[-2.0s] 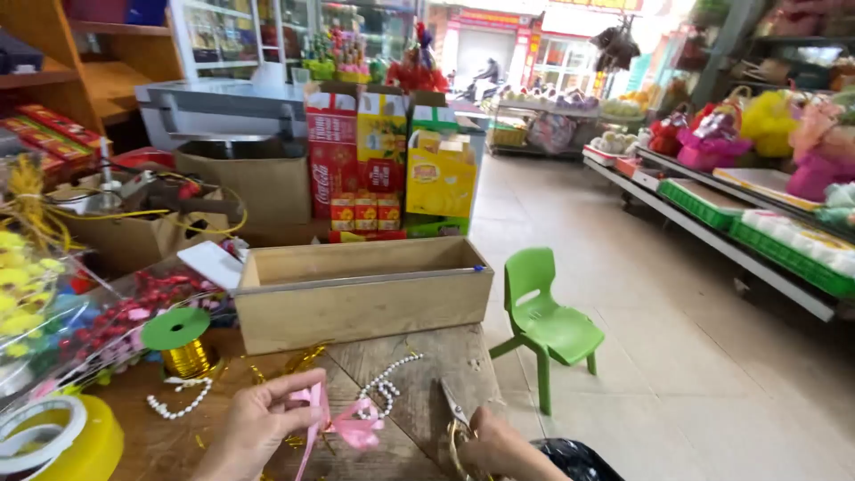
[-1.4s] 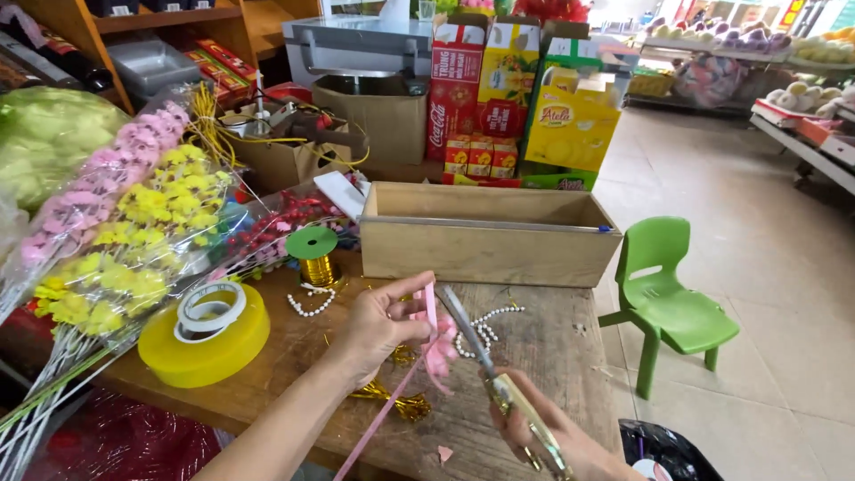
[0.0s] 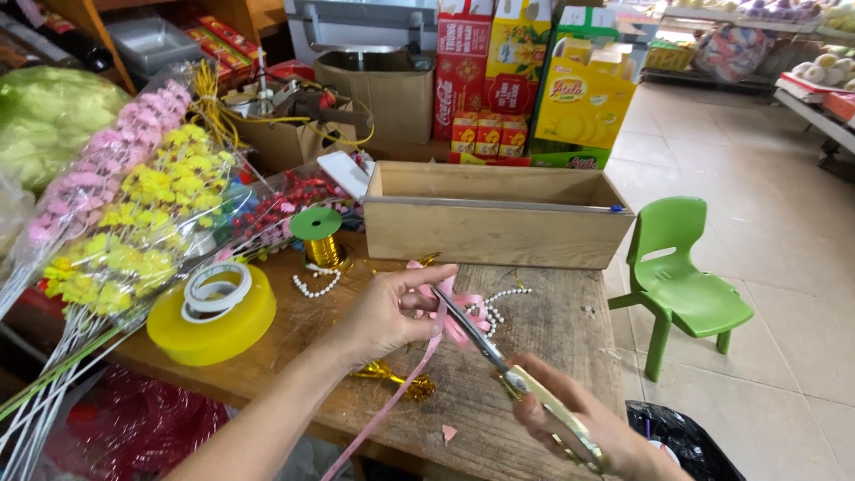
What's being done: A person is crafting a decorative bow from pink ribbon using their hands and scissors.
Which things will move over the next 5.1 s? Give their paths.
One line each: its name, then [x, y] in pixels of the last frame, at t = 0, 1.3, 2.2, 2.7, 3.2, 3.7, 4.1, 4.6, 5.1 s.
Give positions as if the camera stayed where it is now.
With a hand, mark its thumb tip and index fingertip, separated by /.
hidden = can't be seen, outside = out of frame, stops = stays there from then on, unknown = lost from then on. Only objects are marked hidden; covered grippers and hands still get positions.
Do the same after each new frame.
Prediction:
gold-handled scissors: [512, 378] [522, 408] [508, 379] [508, 372] [512, 373] [519, 376] [540, 393] [534, 418] [524, 417]
long pink ribbon strip: [427, 354] [414, 398] [418, 374] [425, 366] [429, 372] [440, 369] [427, 389] [405, 412] [407, 416]
pink ribbon bow: [461, 315] [466, 392] [464, 313] [443, 296] [447, 293] [460, 304] [465, 347] [461, 388] [465, 397]
left hand: [442, 331]/[456, 270] [436, 381]/[469, 327] [456, 326]/[451, 254] [456, 323]/[445, 248] [462, 330]/[456, 255] [465, 334]/[459, 260] [451, 362]/[470, 291] [424, 405]/[472, 347] [419, 406]/[473, 351]
right hand: [517, 412]/[490, 388] [549, 442]/[498, 408] [510, 404]/[491, 381] [533, 396]/[474, 378] [537, 395]/[478, 378] [534, 388]/[489, 372] [559, 418]/[526, 374] [562, 445]/[526, 401] [550, 446]/[507, 407]

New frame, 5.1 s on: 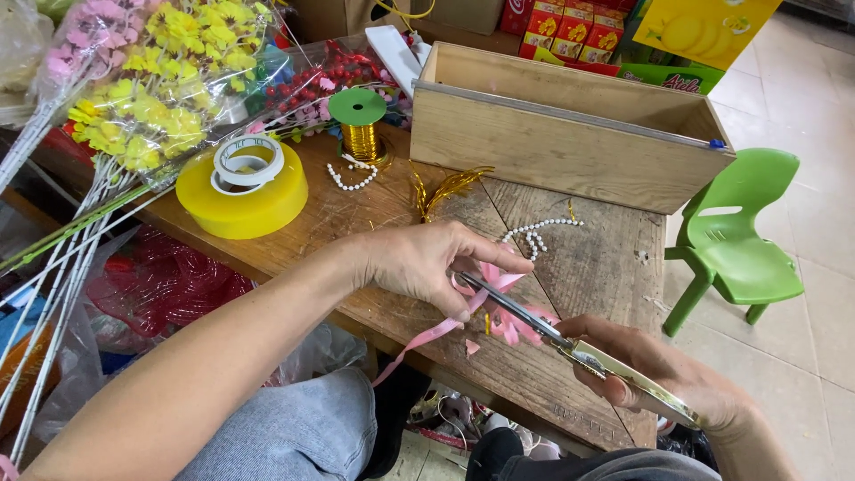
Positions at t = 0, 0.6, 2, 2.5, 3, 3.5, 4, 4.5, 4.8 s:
gold-handled scissors: [574, 350] [567, 354] hidden hidden [577, 299] [591, 293] [629, 305] [680, 321] [680, 321]
long pink ribbon strip: [448, 325] [445, 332] [130, 335] outside outside [300, 212] [557, 163] [545, 197] [624, 169]
pink ribbon bow: [514, 318] [515, 326] [189, 193] hidden hidden hidden hidden hidden hidden
left hand: [462, 317]/[532, 272] [459, 322]/[531, 286] [151, 293]/[129, 181] outside outside [308, 247]/[328, 175] [556, 175]/[574, 111] [526, 176]/[516, 117] [547, 241]/[555, 218]

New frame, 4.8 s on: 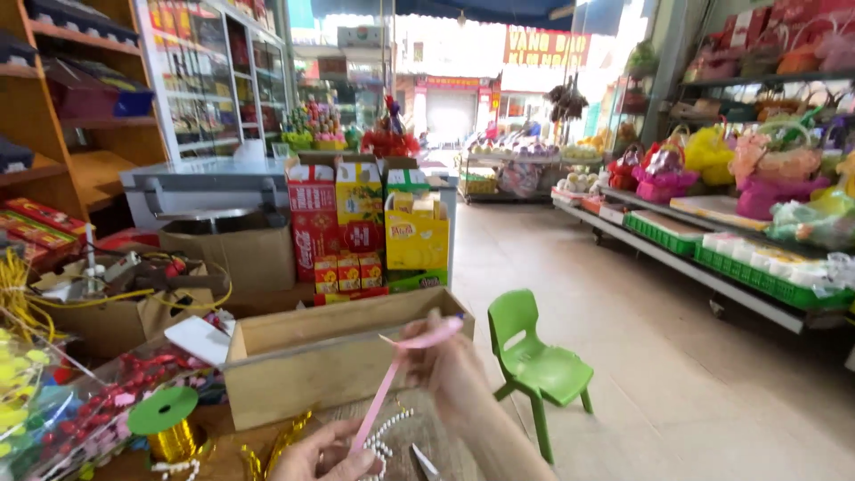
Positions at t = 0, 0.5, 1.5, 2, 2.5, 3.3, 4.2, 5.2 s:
long pink ribbon strip: [391, 374] [305, 441] [276, 393] [334, 416] [343, 448] [323, 447] [342, 439] [323, 432]
left hand: [369, 452]/[372, 427] [268, 421]/[280, 425] [213, 435]/[223, 399] unknown
right hand: [434, 312]/[405, 336] [368, 444]/[334, 439] [295, 394]/[297, 404] [334, 412]/[328, 417] [336, 404]/[339, 417] [324, 434]/[324, 442] [334, 427]/[339, 431] [317, 448]/[322, 449]

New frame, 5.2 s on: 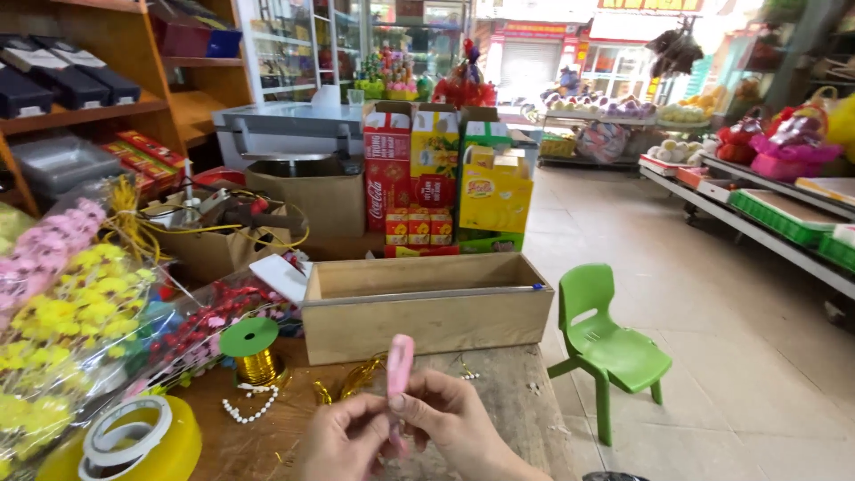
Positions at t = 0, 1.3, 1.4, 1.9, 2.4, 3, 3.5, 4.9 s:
long pink ribbon strip: [398, 385] [382, 392] [384, 387] [386, 388] [388, 395] [404, 389] [408, 386] [385, 417]
left hand: [395, 410]/[406, 409] [384, 407]/[383, 412] [385, 404]/[382, 411] [387, 402]/[388, 407] [388, 412]/[391, 411] [392, 419]/[392, 415] [403, 415]/[387, 410] [390, 422]/[393, 390]
right hand: [393, 400]/[397, 401] [460, 331]/[466, 312] [451, 342]/[440, 337] [394, 407]/[391, 404] [397, 399]/[392, 404] [394, 410]/[399, 409] [393, 404]/[402, 407] [397, 404]/[394, 417]

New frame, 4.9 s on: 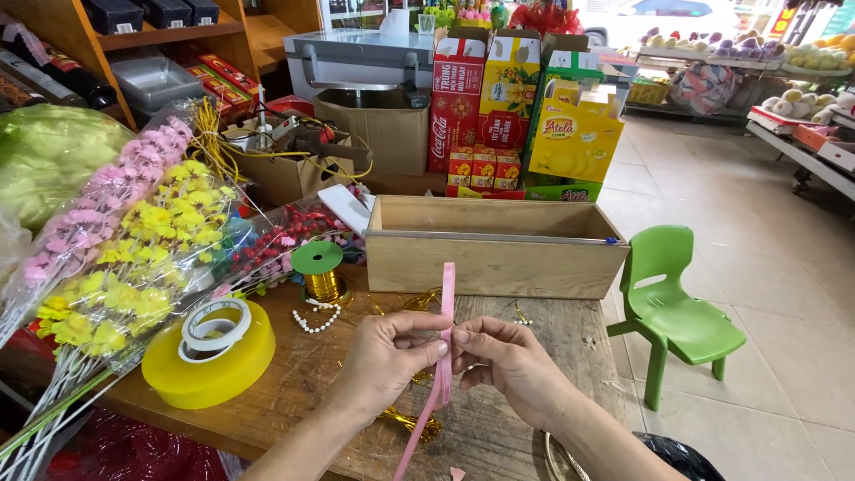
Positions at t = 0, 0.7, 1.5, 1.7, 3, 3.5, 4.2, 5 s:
long pink ribbon strip: [445, 345] [459, 348] [488, 337] [528, 331] [441, 356] [466, 386] [470, 376] [475, 365]
left hand: [449, 350]/[454, 321] [464, 356]/[466, 310] [465, 372]/[445, 305] [440, 403]/[437, 357] [438, 340]/[460, 343] [377, 390]/[371, 380] [417, 331]/[419, 316] [467, 359]/[468, 320]
right hand: [457, 335]/[453, 346] [464, 338]/[450, 337] [510, 305]/[505, 313] [582, 279]/[581, 292] [467, 370]/[453, 364] [471, 356]/[475, 367] [473, 342]/[474, 351] [474, 342]/[470, 349]

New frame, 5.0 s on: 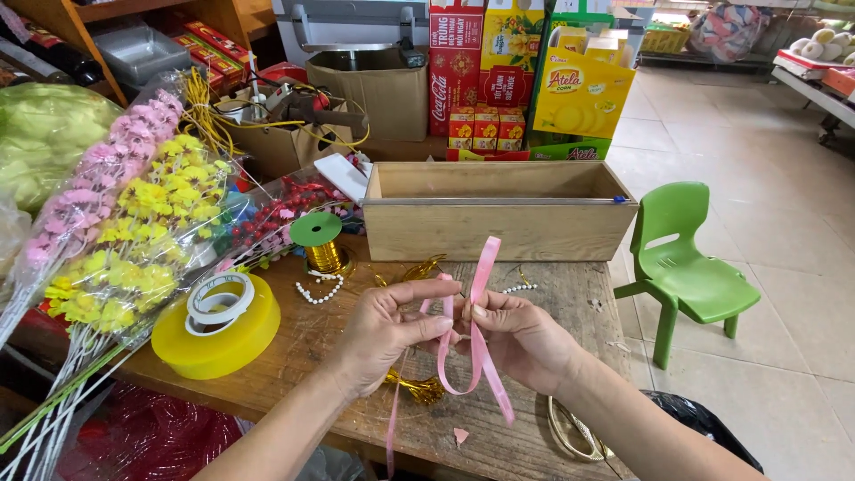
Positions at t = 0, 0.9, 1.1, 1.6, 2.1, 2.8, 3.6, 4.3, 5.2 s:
long pink ribbon strip: [468, 331] [466, 331] [466, 332] [462, 339] [480, 312] [476, 313] [470, 323] [470, 330] [541, 267]
left hand: [458, 326]/[459, 287] [460, 336]/[467, 283] [461, 336]/[467, 281] [458, 346]/[465, 285] [438, 365]/[446, 325] [436, 331]/[445, 298] [459, 333]/[460, 286] [450, 343]/[468, 288] [464, 378]/[452, 360]
right hand: [467, 309]/[463, 315] [464, 313]/[455, 304] [464, 313]/[457, 306] [450, 325]/[453, 312] [500, 305]/[492, 298] [474, 315]/[469, 307] [462, 312]/[454, 302] [463, 319]/[461, 305] [544, 253]/[548, 243]

